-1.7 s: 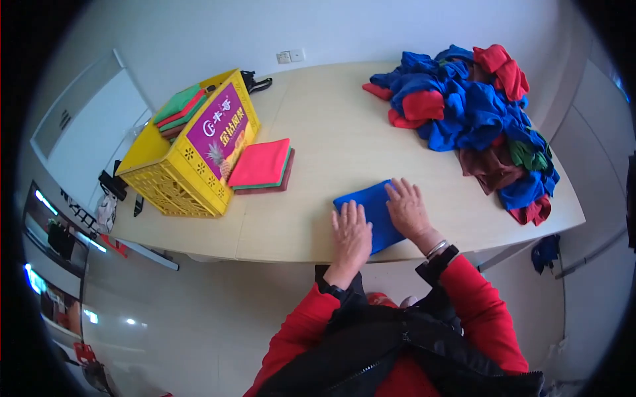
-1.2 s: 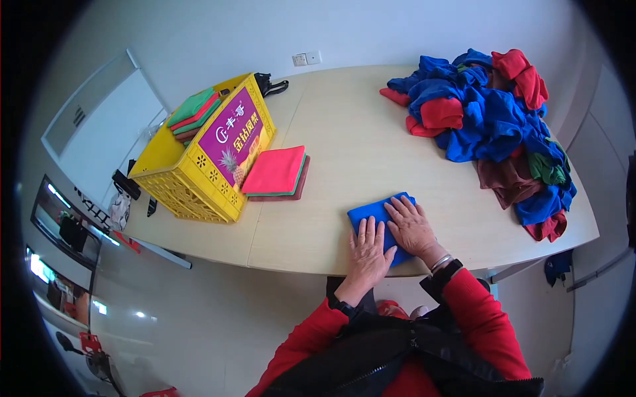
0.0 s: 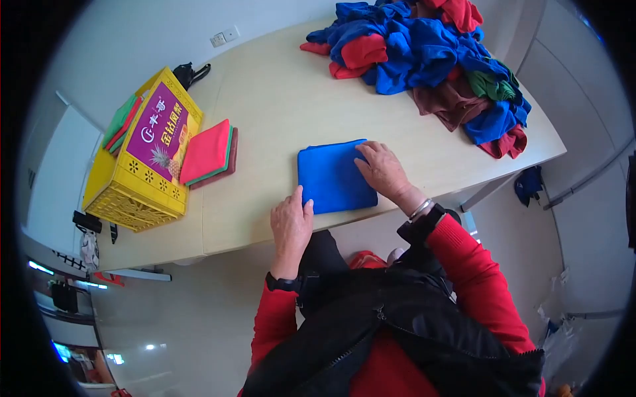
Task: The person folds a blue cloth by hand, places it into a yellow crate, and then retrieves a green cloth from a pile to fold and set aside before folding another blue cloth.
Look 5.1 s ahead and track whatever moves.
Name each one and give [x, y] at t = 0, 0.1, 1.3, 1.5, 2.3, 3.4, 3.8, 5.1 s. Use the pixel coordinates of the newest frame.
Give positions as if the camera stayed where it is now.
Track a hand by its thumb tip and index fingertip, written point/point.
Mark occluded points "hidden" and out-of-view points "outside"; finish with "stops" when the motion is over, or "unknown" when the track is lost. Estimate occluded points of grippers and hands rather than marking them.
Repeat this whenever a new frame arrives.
left hand: [309, 203]/[300, 189] [307, 199]/[297, 187] [337, 172]/[326, 152] [338, 173]/[325, 151] [334, 176]/[320, 156] [325, 173]/[323, 157] [325, 174]/[322, 157] [334, 184]/[326, 166]
right hand: [358, 163]/[359, 147] [352, 163]/[355, 146] [337, 172]/[340, 146] [337, 173]/[342, 147] [333, 172]/[330, 149] [329, 173]/[330, 153] [331, 178]/[335, 155] [332, 165]/[328, 147]

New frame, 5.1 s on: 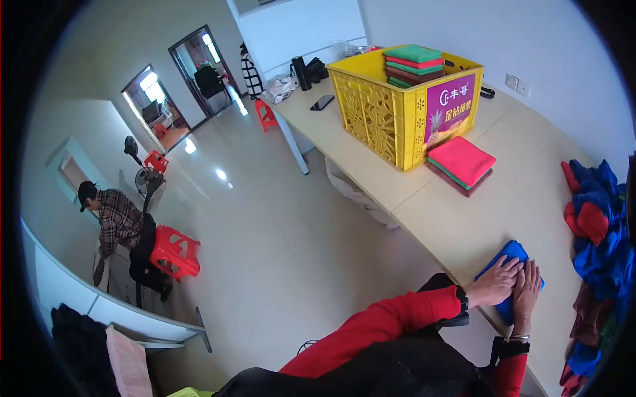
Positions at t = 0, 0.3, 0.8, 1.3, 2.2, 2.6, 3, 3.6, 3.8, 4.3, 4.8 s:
folded blue cloth: [510, 278] [510, 278] [510, 278] [510, 278] [510, 278] [510, 278] [510, 278] [510, 278] [510, 278] [510, 278] [455, 285]
left hand: [512, 289]/[519, 273] [512, 281]/[517, 261] [511, 278]/[515, 257] [510, 279]/[515, 257] [509, 275]/[516, 256] [510, 276]/[516, 257] [513, 272]/[520, 254] [520, 269]/[524, 252] [511, 261]/[514, 244] [465, 312]/[468, 309] [445, 281]/[450, 271]
right hand: [520, 275]/[529, 262] [520, 276]/[530, 262] [522, 277]/[532, 263] [526, 284]/[536, 271] [515, 273]/[525, 257] [531, 282]/[541, 270] [535, 285]/[549, 276] [520, 289]/[534, 277] [527, 297]/[541, 286] [513, 275]/[527, 265] [498, 289]/[513, 275]

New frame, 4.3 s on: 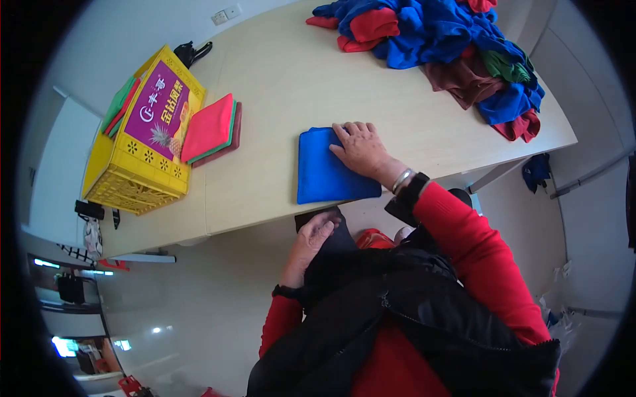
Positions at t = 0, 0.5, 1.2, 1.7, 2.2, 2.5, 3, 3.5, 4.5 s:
folded blue cloth: [337, 166] [300, 217] [200, 117] [204, 121] stops
green cloth: hidden hidden hidden hidden [527, 52] [527, 52] [522, 53] [519, 8] [372, 159]
left hand: [332, 224]/[335, 216] [278, 234]/[279, 218] [181, 123]/[186, 119] [180, 136]/[189, 134] [253, 165]/[257, 165] [308, 179]/[309, 178] [312, 175]/[312, 176] [309, 178]/[309, 178] [290, 189]/[285, 186]
right hand: [332, 148]/[336, 127] [327, 178]/[327, 152] unknown

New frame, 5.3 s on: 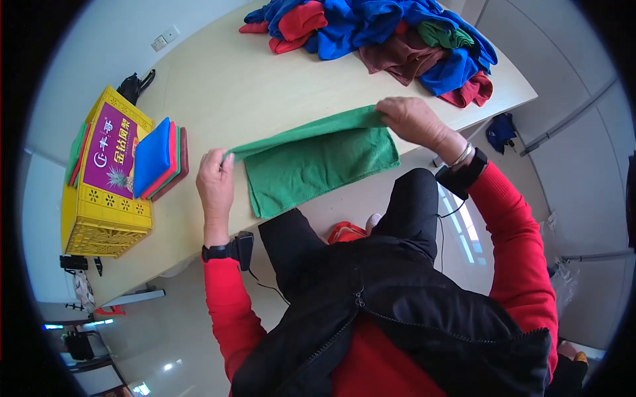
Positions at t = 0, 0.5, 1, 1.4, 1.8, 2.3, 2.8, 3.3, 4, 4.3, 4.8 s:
green cloth: [316, 159] [291, 152] [278, 101] [252, 49] [281, 131] [297, 146] [293, 149] stops
left hand: [229, 154]/[225, 152] [193, 127]/[194, 133] [164, 83]/[169, 86] [126, 96]/[134, 94] [147, 98]/[152, 99] [218, 114]/[216, 122] [216, 127]/[212, 123] [282, 195]/[273, 169] [280, 222]/[276, 201] [305, 113]/[306, 99] [328, 98]/[322, 80]
right hand: [384, 118]/[380, 113] [370, 87]/[361, 80] [360, 11]/[355, 13] outside [365, 4]/[358, 6] [336, 66]/[339, 66] [320, 78]/[323, 65] [322, 161]/[322, 132] [344, 175]/[339, 153] [316, 153]/[311, 128] [337, 210]/[321, 181]

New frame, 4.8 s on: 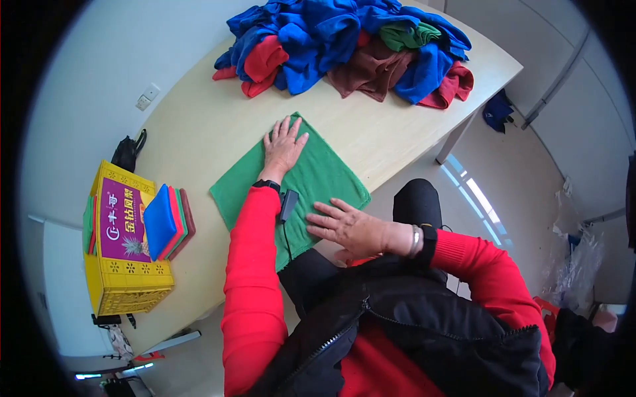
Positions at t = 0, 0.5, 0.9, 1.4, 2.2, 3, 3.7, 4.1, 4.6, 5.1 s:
left hand: [306, 136]/[296, 119] [269, 202]/[258, 180] [233, 218]/[219, 200] [238, 190]/[222, 178] [254, 253]/[237, 237] [284, 172]/[276, 151] [299, 141]/[289, 123] [282, 246]/[267, 223] [265, 242]/[248, 221] [260, 219]/[246, 199]
right hand: [331, 252]/[310, 228] [313, 200]/[308, 170] [298, 182]/[293, 157] [274, 148]/[277, 122] [323, 189]/[321, 160] [306, 199]/[300, 170] [311, 204]/[305, 174] [312, 205]/[305, 176] [305, 193]/[301, 162] [311, 203]/[304, 173]

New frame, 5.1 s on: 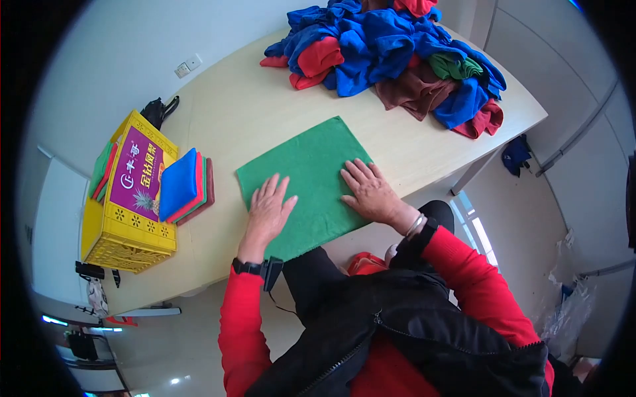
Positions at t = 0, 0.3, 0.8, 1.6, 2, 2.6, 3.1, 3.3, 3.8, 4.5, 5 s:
green cloth: [311, 187] [311, 187] [311, 187] [311, 187] [312, 193] [310, 210] [306, 187] [306, 187] [304, 186] [304, 199] [306, 198]
left hand: [292, 199]/[282, 178] [340, 150]/[333, 129] [312, 160]/[302, 139] [279, 259]/[279, 244] [264, 262]/[266, 250] [254, 274]/[253, 268] [240, 191]/[239, 196] [241, 189]/[240, 194] [244, 199]/[233, 191] [250, 228]/[234, 212] [261, 219]/[248, 200]

